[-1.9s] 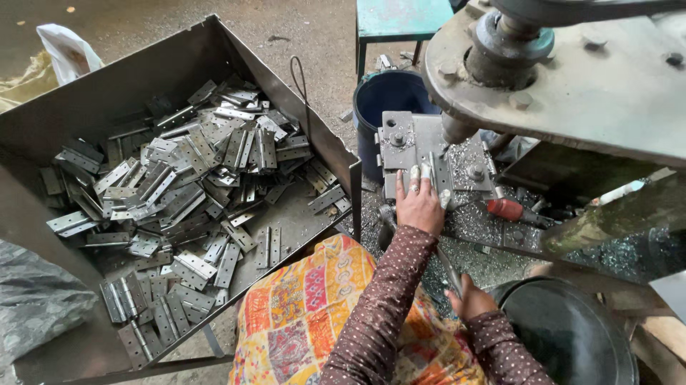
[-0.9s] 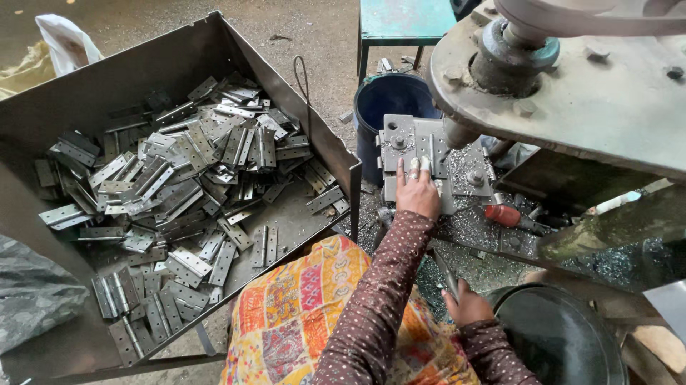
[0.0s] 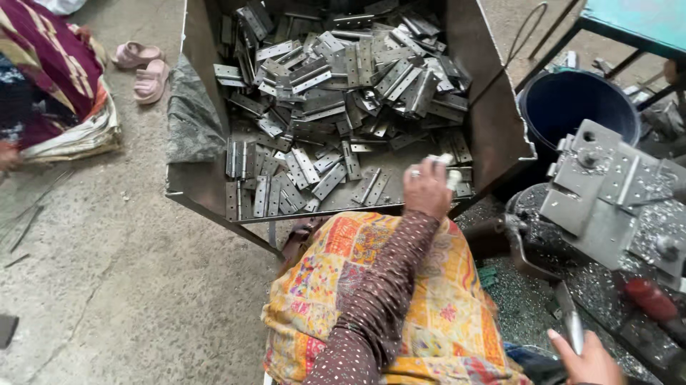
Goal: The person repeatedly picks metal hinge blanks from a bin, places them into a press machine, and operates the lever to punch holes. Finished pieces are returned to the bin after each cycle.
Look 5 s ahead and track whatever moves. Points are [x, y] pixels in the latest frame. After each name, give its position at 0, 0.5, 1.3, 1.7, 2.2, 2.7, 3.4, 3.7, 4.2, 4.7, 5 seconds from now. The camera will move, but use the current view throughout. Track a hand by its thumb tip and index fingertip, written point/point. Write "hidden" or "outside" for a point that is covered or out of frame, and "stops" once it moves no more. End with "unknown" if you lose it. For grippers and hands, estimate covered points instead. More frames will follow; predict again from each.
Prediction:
metal press lever: [564, 299] [589, 314] [558, 296] [538, 290] [534, 293] [536, 290] [530, 297] [524, 303] [517, 302] [546, 296] [546, 296]
steel hinge: [628, 180] [628, 180] [628, 180] [628, 180] [628, 180] [637, 161] [643, 145] hidden hidden hidden hidden
steel hinge: [350, 160] [352, 153] [382, 167] [575, 204] [582, 217] [591, 205] [604, 184] [607, 187] [613, 174] [585, 253] [612, 224]
left hand: [455, 176]/[443, 158] [359, 154]/[352, 149] [386, 176]/[370, 157] [557, 222]/[549, 197] [560, 230]/[559, 211] [568, 227]/[561, 217] [582, 206]/[572, 201] [579, 216]/[567, 214] [580, 212]/[565, 213] [556, 267]/[563, 253] [603, 245]/[608, 236]
right hand: [548, 332]/[574, 347] [572, 352]/[600, 358] [544, 327]/[571, 337] [520, 314]/[547, 326] [514, 315]/[540, 323] [516, 318]/[544, 326] [511, 323]/[528, 336] [503, 321]/[526, 322] [501, 323]/[521, 328] [548, 309]/[577, 304] [544, 310]/[569, 306]

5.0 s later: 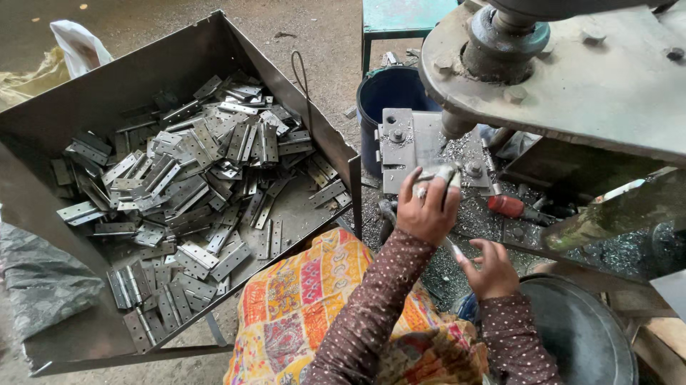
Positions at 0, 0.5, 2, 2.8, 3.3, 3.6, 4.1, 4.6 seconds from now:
metal press lever: [451, 247] [451, 247] [455, 249] [446, 262] [453, 259] [461, 256] [484, 230] [489, 233]
steel hinge: [437, 174] [418, 183] [432, 163] [431, 146] [433, 135] stops
steel hinge: [222, 231] [222, 231] [222, 231] [222, 231] [222, 231] [222, 231] [222, 231] [244, 235]
left hand: [453, 188]/[451, 180] [425, 205]/[413, 187] [437, 187]/[432, 186] [436, 173]/[430, 169] [440, 170]/[434, 171] [445, 184]/[442, 177] [243, 229]/[229, 218] [254, 223]/[252, 216]
right hand: [459, 257]/[474, 242] [458, 258]/[475, 243] [452, 275]/[473, 267] [447, 282]/[464, 272] [450, 280]/[468, 270] [456, 279]/[473, 267] [491, 265]/[506, 246] [497, 266]/[513, 260]

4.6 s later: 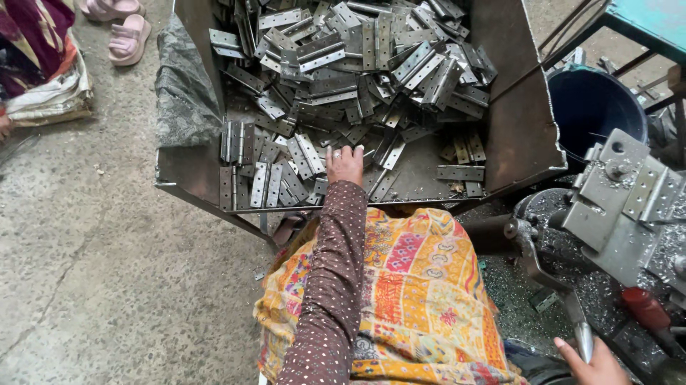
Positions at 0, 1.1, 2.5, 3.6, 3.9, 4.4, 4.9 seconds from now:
metal press lever: [573, 307] [523, 292] [526, 298] [535, 294] [512, 302] [510, 313] [527, 299]
steel hinge: [656, 192] [656, 192] [632, 181] [640, 165] [644, 164] hidden hidden
steel hinge: [354, 160] [594, 227] [592, 224] [598, 209] [600, 206] [631, 204] [631, 204]
left hand: [357, 150]/[359, 143] [537, 216]/[558, 204] [561, 240]/[562, 227] [576, 231]/[562, 223] [572, 227]/[571, 211] [597, 296]/[613, 277] [516, 287]/[521, 271]
right hand: [553, 338]/[571, 342] [502, 310]/[528, 315] [501, 315]/[523, 323] [508, 312]/[532, 318] [490, 316]/[510, 319] [491, 322]/[512, 316] [501, 318]/[527, 326]

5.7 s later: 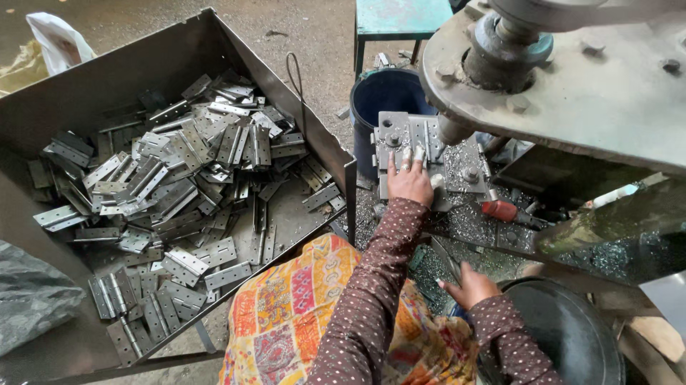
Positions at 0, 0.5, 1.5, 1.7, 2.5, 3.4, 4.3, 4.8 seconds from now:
steel hinge: [427, 141] [425, 141] [436, 209] [440, 205] [422, 186] [427, 168] [426, 150] [427, 139]
left hand: [428, 175]/[422, 184] [425, 176]/[419, 181] [433, 227]/[432, 216] [433, 207]/[429, 199] [416, 204]/[416, 191] [428, 189]/[423, 188] [426, 178]/[421, 183] [432, 176]/[425, 180]
right hand: [441, 284]/[462, 276] [441, 278]/[464, 269] [462, 253]/[480, 239] [463, 252]/[482, 239] [462, 254]/[476, 241] [442, 281]/[463, 266] [438, 288]/[454, 278] [438, 286]/[455, 279]

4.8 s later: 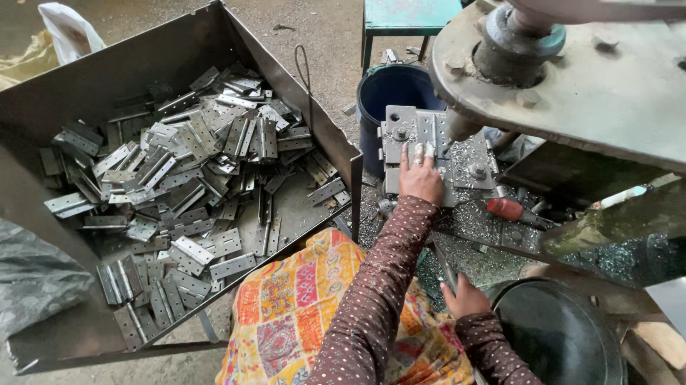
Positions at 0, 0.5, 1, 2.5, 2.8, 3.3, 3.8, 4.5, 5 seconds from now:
metal press lever: [444, 264] [470, 237] [485, 240] [441, 265] [448, 253] [450, 251] [447, 254] [447, 246] [447, 246]
steel hinge: [433, 135] [433, 133] [433, 133] [433, 133] [430, 121] [430, 114] hidden hidden hidden
steel hinge: [264, 206] [264, 206] [273, 205] [431, 169] [431, 161] [432, 154] [431, 148] [431, 164] [435, 183]
left hand: [437, 172]/[430, 176] [317, 210]/[297, 198] [279, 210]/[267, 200] [431, 192]/[427, 177] [433, 182]/[427, 176] [431, 173]/[426, 174] [431, 176]/[424, 180] [433, 191]/[424, 194] [447, 193]/[443, 191]
right hand: [440, 283]/[458, 276] [475, 267]/[494, 262] [493, 272]/[511, 265] [440, 284]/[455, 276] [447, 282]/[465, 275] [450, 276]/[472, 270] [449, 287]/[467, 276] [448, 263]/[463, 251] [448, 261]/[461, 247]

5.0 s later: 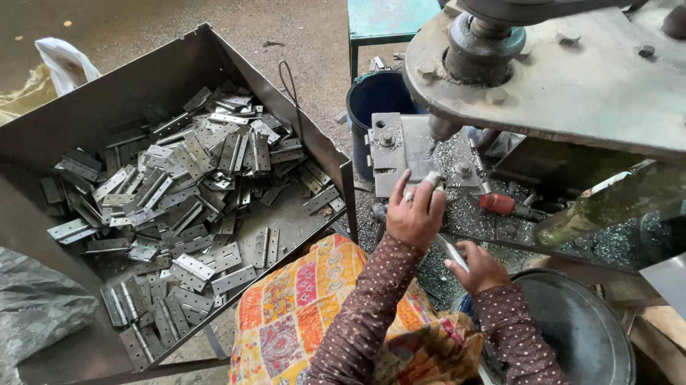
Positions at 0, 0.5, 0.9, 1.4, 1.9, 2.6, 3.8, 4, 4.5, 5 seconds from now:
metal press lever: [445, 246] [444, 245] [444, 260] [450, 248] [451, 247] [450, 256] [492, 234] [490, 236] [472, 239] [449, 244]
steel hinge: [427, 184] [411, 182] [424, 172] [423, 160] [423, 155] [423, 139] stops
steel hinge: [267, 248] [267, 248] [267, 248] [267, 248] [267, 248] [267, 248] [279, 234] [272, 232] [269, 238] [362, 169]
left hand: [438, 193]/[435, 191] [420, 202]/[403, 187] [425, 191]/[420, 177] [427, 179]/[421, 174] [428, 182]/[422, 184] [432, 169]/[425, 174] [278, 221]/[278, 211] [278, 224]/[278, 218] [285, 224]/[288, 216] [352, 181]/[344, 172]
right hand: [447, 260]/[459, 246] [448, 265]/[462, 249] [446, 282]/[460, 268] [447, 279]/[470, 267] [451, 277]/[473, 266] [447, 281]/[468, 274] [499, 269]/[519, 259] [498, 270]/[515, 259] [476, 268]/[498, 260] [451, 270]/[471, 258]

